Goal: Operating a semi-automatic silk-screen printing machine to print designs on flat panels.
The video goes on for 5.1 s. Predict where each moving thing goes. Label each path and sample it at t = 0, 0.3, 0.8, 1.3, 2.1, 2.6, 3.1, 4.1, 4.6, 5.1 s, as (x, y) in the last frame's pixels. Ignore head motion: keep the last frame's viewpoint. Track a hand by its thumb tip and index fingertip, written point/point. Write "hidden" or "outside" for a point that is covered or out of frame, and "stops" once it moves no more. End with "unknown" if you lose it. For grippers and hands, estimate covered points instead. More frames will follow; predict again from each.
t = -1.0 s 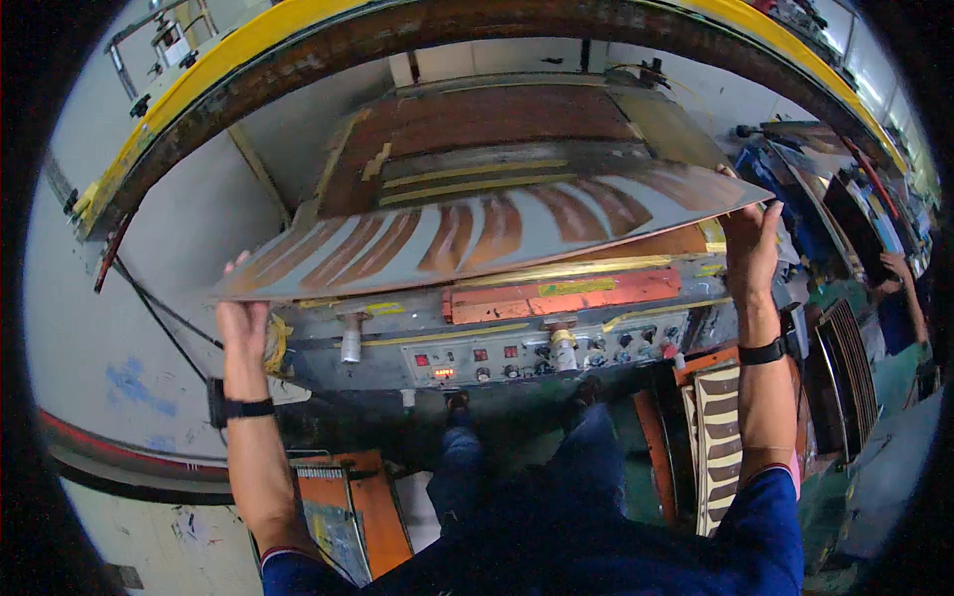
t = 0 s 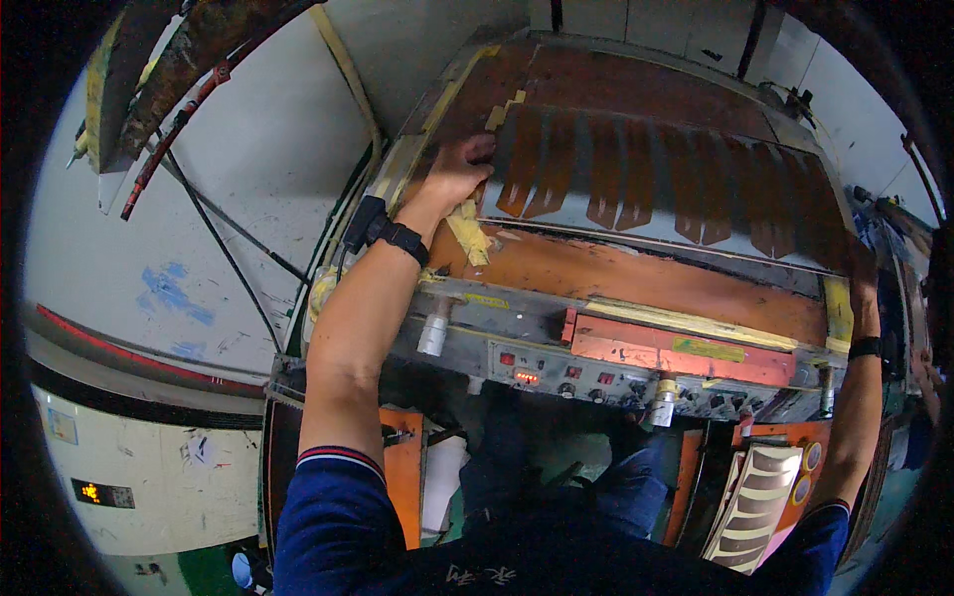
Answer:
cream panel with translucent curved stripes: (757, 504) (757, 504) (757, 504) (757, 504) (757, 504) (757, 504) (756, 532) (739, 544) (672, 479) (598, 466)
left hand: (489, 168)/(492, 139) (490, 172)/(494, 140) (483, 176)/(484, 142) (487, 209)/(484, 181) (456, 236)/(449, 204) (549, 454)/(560, 438) (564, 467)/(574, 454) (713, 490)/(722, 484) (486, 427)/(504, 397) (340, 413)/(363, 397)
right hand: (852, 240)/(846, 233) (847, 245)/(842, 238) (849, 255)/(840, 238) (849, 261)/(842, 250) (839, 283)/(839, 271) (711, 485)/(717, 475) (736, 453)/(746, 437) (691, 544)/(704, 529) (777, 539)/(766, 520) (712, 489)/(738, 460)

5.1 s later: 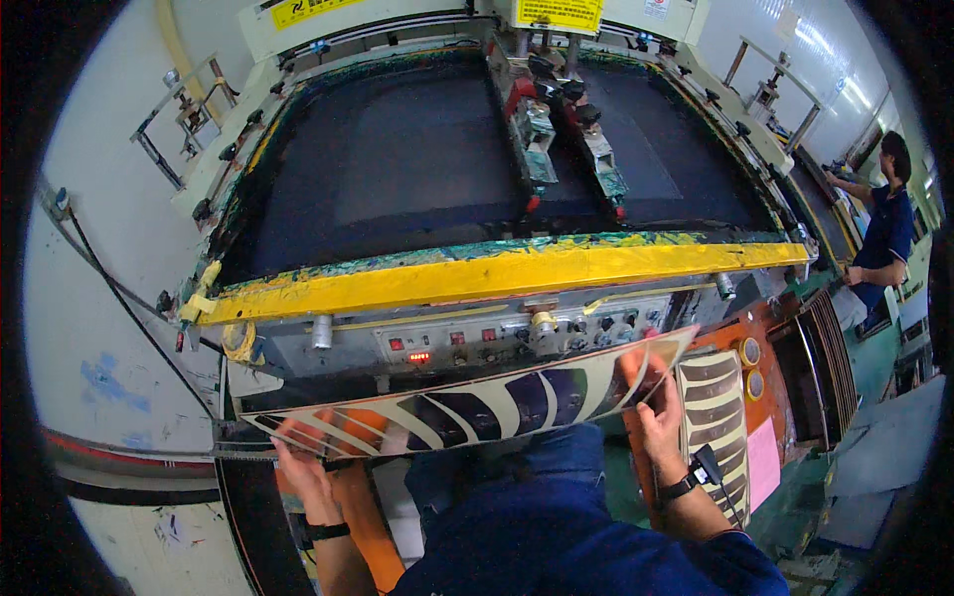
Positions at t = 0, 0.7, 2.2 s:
left hand: (272, 439)/(288, 421) (286, 424)/(303, 409) (295, 426)/(310, 409)
right hand: (643, 403)/(656, 368) (667, 399)/(667, 374) (668, 402)/(672, 368)

